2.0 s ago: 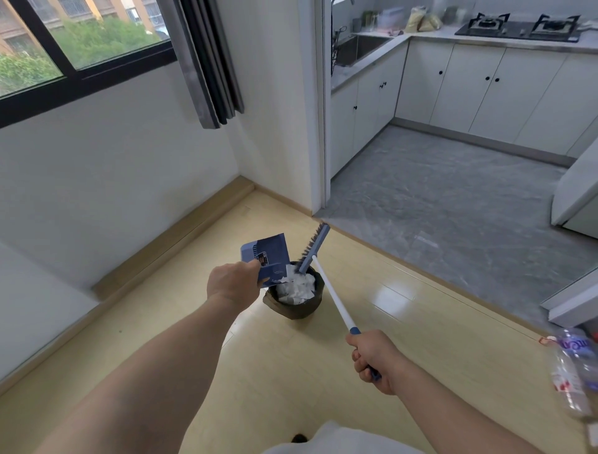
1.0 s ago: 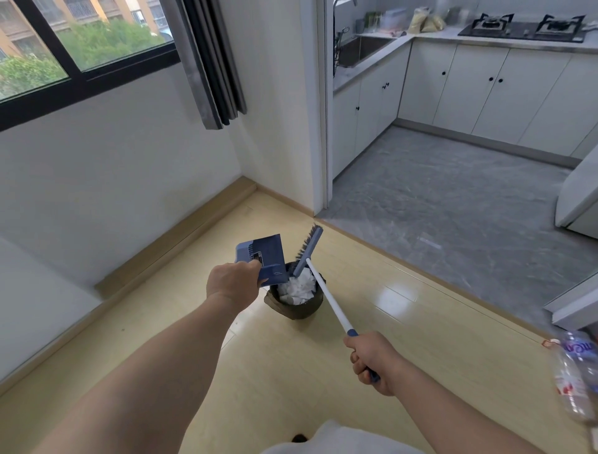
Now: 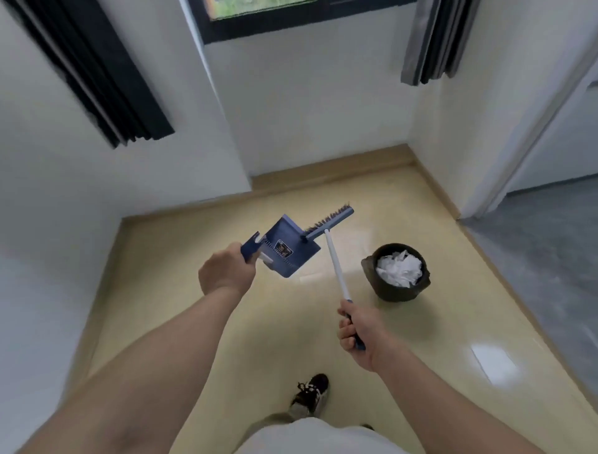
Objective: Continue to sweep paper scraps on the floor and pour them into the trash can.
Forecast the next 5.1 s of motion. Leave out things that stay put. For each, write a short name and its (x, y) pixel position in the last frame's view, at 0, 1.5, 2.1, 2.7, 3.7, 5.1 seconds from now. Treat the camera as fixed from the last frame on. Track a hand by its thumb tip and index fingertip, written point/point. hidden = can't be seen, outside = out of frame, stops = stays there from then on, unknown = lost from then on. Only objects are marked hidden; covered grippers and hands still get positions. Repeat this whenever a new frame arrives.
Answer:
blue long-handled dustpan: (286, 247) outside outside outside (57, 369) (101, 267)
blue broom with white handle: (328, 235) (75, 415) (26, 418) outside (131, 307) (114, 253)
left hand: (255, 249)/(242, 262) outside outside outside (32, 375)/(25, 398) (93, 272)/(91, 284)
right hand: (340, 305)/(341, 312) (102, 437)/(119, 427) (77, 417)/(93, 410) (74, 440)/(80, 437) (161, 342)/(165, 346) (147, 245)/(151, 246)

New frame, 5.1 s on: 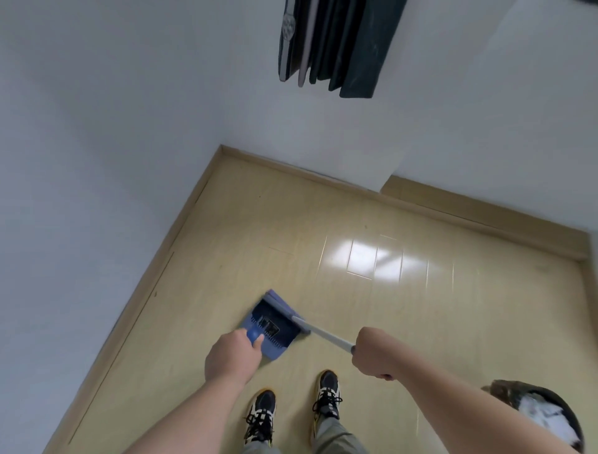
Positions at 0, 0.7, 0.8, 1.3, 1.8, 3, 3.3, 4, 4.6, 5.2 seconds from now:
blue long-handled dustpan: (269, 327) (315, 313) (337, 312) (583, 431) outside outside outside outside outside outside
blue broom with white handle: (298, 320) (395, 311) (425, 321) outside outside outside outside outside outside outside
left hand: (259, 333)/(250, 348) (290, 335)/(273, 349) (307, 332)/(291, 343) (524, 400)/(487, 405) outside outside outside outside outside outside
right hand: (365, 356)/(368, 359) (420, 431)/(413, 436) (441, 448)/(431, 452) outside outside outside outside outside outside outside

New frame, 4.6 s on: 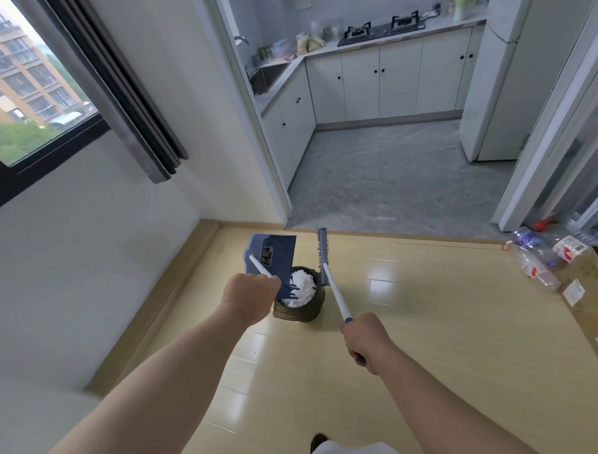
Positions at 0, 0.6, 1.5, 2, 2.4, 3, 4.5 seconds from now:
blue long-handled dustpan: (269, 256) (261, 262) (255, 268) (194, 327) outside outside outside
blue broom with white handle: (326, 267) (314, 265) (286, 261) (225, 291) (126, 432) outside outside
left hand: (263, 287)/(265, 283) (263, 291)/(265, 286) (254, 285)/(246, 282) (157, 335)/(149, 355) outside outside outside
right hand: (349, 327)/(347, 332) (342, 324)/(341, 331) (327, 328)/(323, 331) (278, 344)/(278, 350) (203, 452)/outside outside outside

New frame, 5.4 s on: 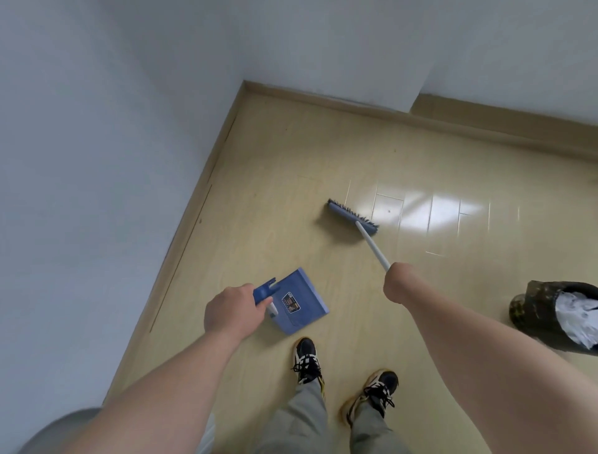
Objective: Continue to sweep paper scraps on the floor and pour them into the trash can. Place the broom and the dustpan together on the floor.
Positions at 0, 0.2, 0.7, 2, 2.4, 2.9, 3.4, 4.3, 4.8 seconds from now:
blue long-handled dustpan: (292, 302) (301, 299) (311, 297) (364, 325) (498, 345) outside outside outside outside
blue broom with white handle: (360, 226) (364, 258) (401, 274) (498, 329) outside outside outside outside outside
left hand: (268, 293)/(251, 305) (273, 293)/(256, 308) (276, 290)/(258, 303) (393, 282)/(379, 273) (551, 276)/(522, 275) outside outside outside outside
right hand: (395, 287)/(398, 280) (407, 330)/(412, 321) (465, 352)/(466, 356) (525, 385)/(525, 395) outside outside outside outside outside

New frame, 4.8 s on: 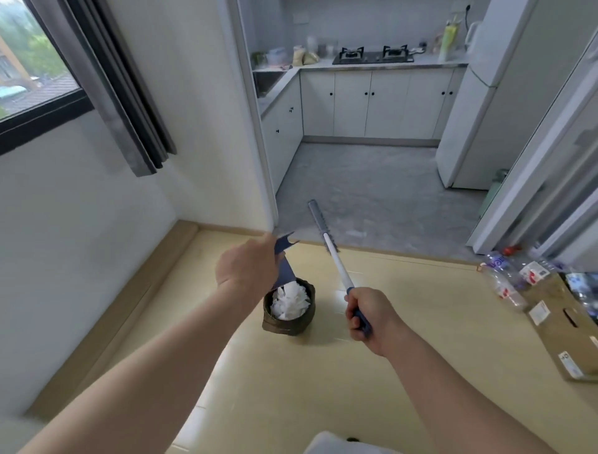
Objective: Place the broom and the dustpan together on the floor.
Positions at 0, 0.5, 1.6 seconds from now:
blue long-handled dustpan: (284, 270) (329, 347) (380, 366)
blue broom with white handle: (327, 238) (384, 297) (391, 321)
left hand: (278, 245)/(269, 245) (299, 249)/(282, 263) (375, 304)/(380, 270)
right hand: (350, 311)/(348, 306) (366, 224)/(367, 256) (368, 236)/(384, 254)

